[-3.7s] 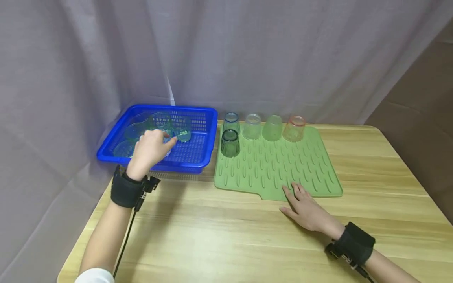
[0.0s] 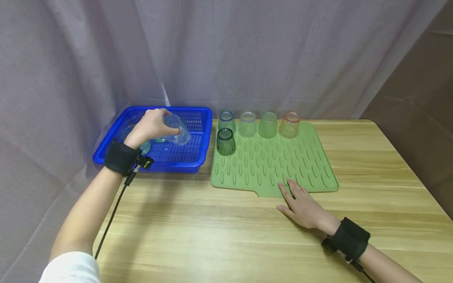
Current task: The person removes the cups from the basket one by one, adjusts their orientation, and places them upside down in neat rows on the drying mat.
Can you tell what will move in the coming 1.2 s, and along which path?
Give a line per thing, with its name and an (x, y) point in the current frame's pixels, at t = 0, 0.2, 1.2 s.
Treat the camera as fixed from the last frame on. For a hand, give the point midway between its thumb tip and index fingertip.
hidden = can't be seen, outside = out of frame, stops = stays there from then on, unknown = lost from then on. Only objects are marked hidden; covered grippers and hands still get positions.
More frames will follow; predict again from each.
clear glass cup: hidden (180, 131) (196, 131)

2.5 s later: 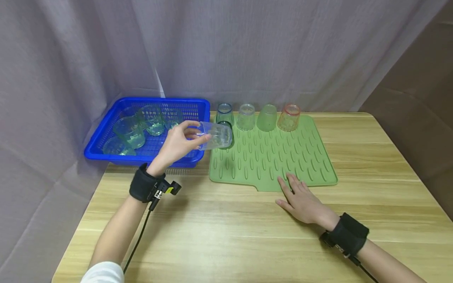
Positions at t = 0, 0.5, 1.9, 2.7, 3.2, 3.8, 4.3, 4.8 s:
clear glass cup: (213, 136) (219, 143) (234, 152) (243, 150) (257, 138) (253, 132) (247, 135) (244, 136)
left hand: (213, 131) (218, 137) (232, 149) (234, 148) (220, 159) (221, 165) (221, 165) unknown
right hand: (285, 188) (285, 188) (274, 160) (261, 137) (272, 122) (262, 119) (253, 123) (250, 125)

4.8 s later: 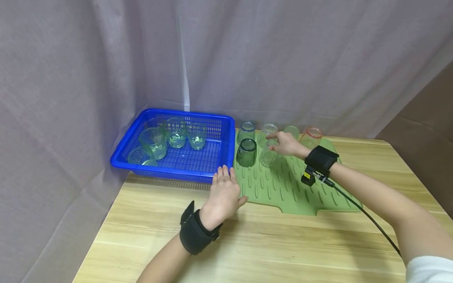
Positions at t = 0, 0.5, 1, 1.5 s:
right hand: (274, 143) (273, 145) (288, 143) (310, 181)

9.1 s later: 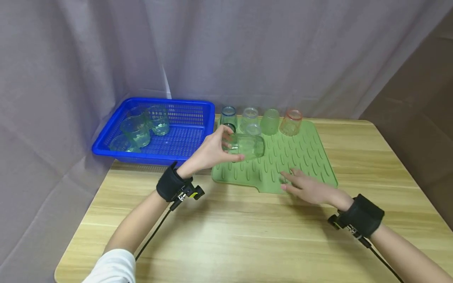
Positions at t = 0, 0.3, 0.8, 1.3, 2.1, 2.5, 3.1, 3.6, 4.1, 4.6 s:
transparent green glass cup: (246, 145) (252, 151) (258, 156) (280, 147) (288, 134) (285, 137) (276, 138) (272, 139) stops
left hand: (246, 145) (252, 150) (258, 157) (237, 154) (227, 165) (225, 167) (225, 168) (226, 169) stops
right hand: (288, 177) (282, 154) (278, 147) (300, 140) (306, 123) (296, 125) (284, 127) (278, 130) (277, 132) (285, 128)

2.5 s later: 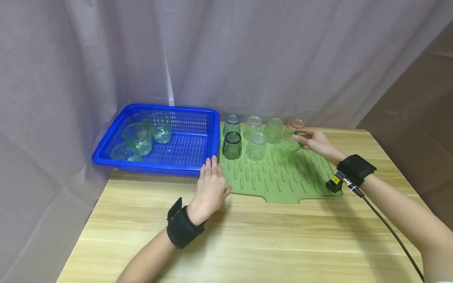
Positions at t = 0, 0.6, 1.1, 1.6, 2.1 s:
transparent green glass cup: (291, 145) (282, 146) stops
right hand: (302, 133) (289, 134) (283, 137) (282, 139) (291, 136)

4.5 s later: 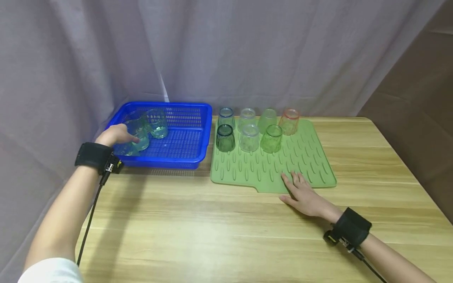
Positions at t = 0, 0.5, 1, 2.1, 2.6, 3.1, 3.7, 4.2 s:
frosted green glass cup: (124, 149) (122, 148) (124, 146) (152, 134) (169, 133) (180, 134) (195, 133) (210, 135)
left hand: (141, 137) (137, 147) (137, 148) (161, 130) (175, 130) (184, 131) (200, 131) (214, 133)

